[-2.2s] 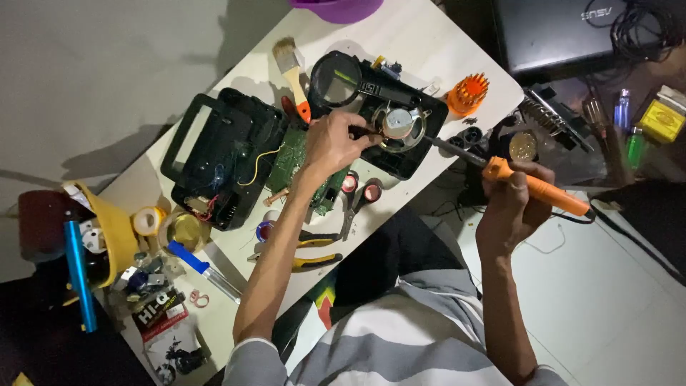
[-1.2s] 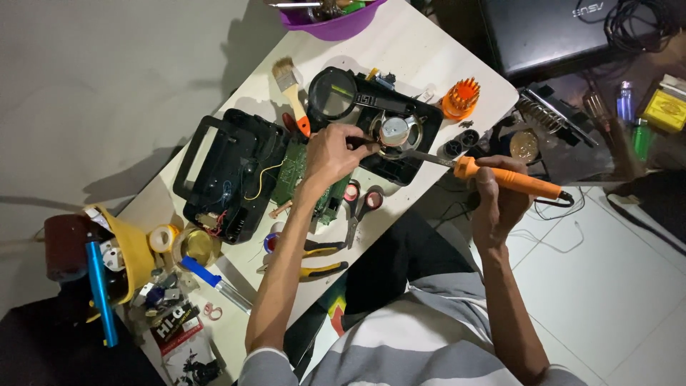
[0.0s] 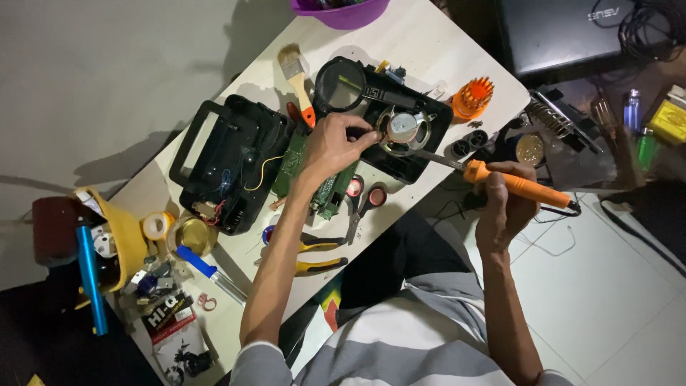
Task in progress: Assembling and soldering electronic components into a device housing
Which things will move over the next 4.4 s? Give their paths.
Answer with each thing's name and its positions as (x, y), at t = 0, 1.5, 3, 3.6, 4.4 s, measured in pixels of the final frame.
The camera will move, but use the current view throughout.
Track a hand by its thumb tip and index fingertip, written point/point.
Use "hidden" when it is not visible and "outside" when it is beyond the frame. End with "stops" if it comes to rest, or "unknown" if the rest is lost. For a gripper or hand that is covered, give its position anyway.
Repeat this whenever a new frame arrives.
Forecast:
orange soldering iron: (493, 177) (488, 177) (448, 197) (438, 200) (438, 192)
small red spool of solder wire: (269, 235) (263, 223) (396, 209) (388, 214) (393, 226)
thin dark speaker lead wire: (371, 134) (351, 149) stops
left hand: (373, 137)/(369, 130) (270, 233)/(253, 216) (397, 224)/(392, 197) (394, 225)/(386, 211) (402, 239)/(398, 221)
right hand: (495, 171)/(494, 167) (495, 176)/(494, 170) (410, 231)/(439, 214) (402, 230)/(433, 217) (406, 217)/(438, 207)

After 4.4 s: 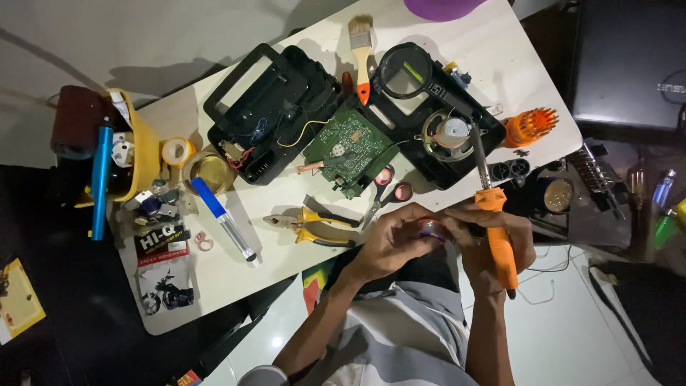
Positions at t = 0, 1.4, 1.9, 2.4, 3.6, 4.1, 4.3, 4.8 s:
orange soldering iron: (492, 209) (616, 216) (541, 208) (513, 195) (501, 197) (498, 196) stops
small red spool of solder wire: (431, 228) (395, 123) (401, 124) (406, 127) (411, 133) stops
left hand: (437, 244)/(438, 225) (411, 138)/(411, 134) (415, 140)/(415, 137) (417, 138)/(413, 137) (424, 143)/(413, 142) stops
right hand: (448, 224)/(488, 224) (597, 212)/(625, 201) (555, 201)/(543, 192) (521, 182)/(517, 185) (502, 183)/(505, 185) (499, 184)/(501, 185) stops

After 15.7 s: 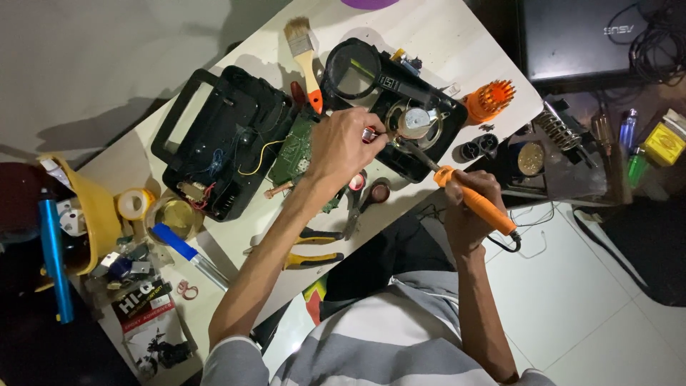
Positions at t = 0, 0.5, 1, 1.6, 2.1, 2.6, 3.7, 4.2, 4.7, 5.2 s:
orange soldering iron: (457, 187) (468, 193) (486, 195) (489, 193) (495, 194) (500, 197) (469, 187) (465, 184) stops
small red spool of solder wire: (369, 135) (352, 129) (352, 187) (305, 205) (261, 222) stops
thin dark speaker lead wire: hidden hidden hidden (363, 142) (363, 142) (368, 144) (378, 137) stops
left hand: (383, 138)/(381, 135) (369, 134)/(369, 133) (364, 187)/(366, 186) (279, 212)/(282, 203) (349, 162)/(336, 141) (376, 146)/(375, 144) (377, 143)/(379, 137) (377, 139)/(383, 134) stops
right hand: (453, 180)/(459, 173) (468, 186)/(468, 180) (499, 184)/(490, 184) (502, 190)/(504, 186) (508, 190)/(506, 186) (507, 191)/(509, 188) (468, 174)/(471, 172) (463, 177)/(466, 174) stops

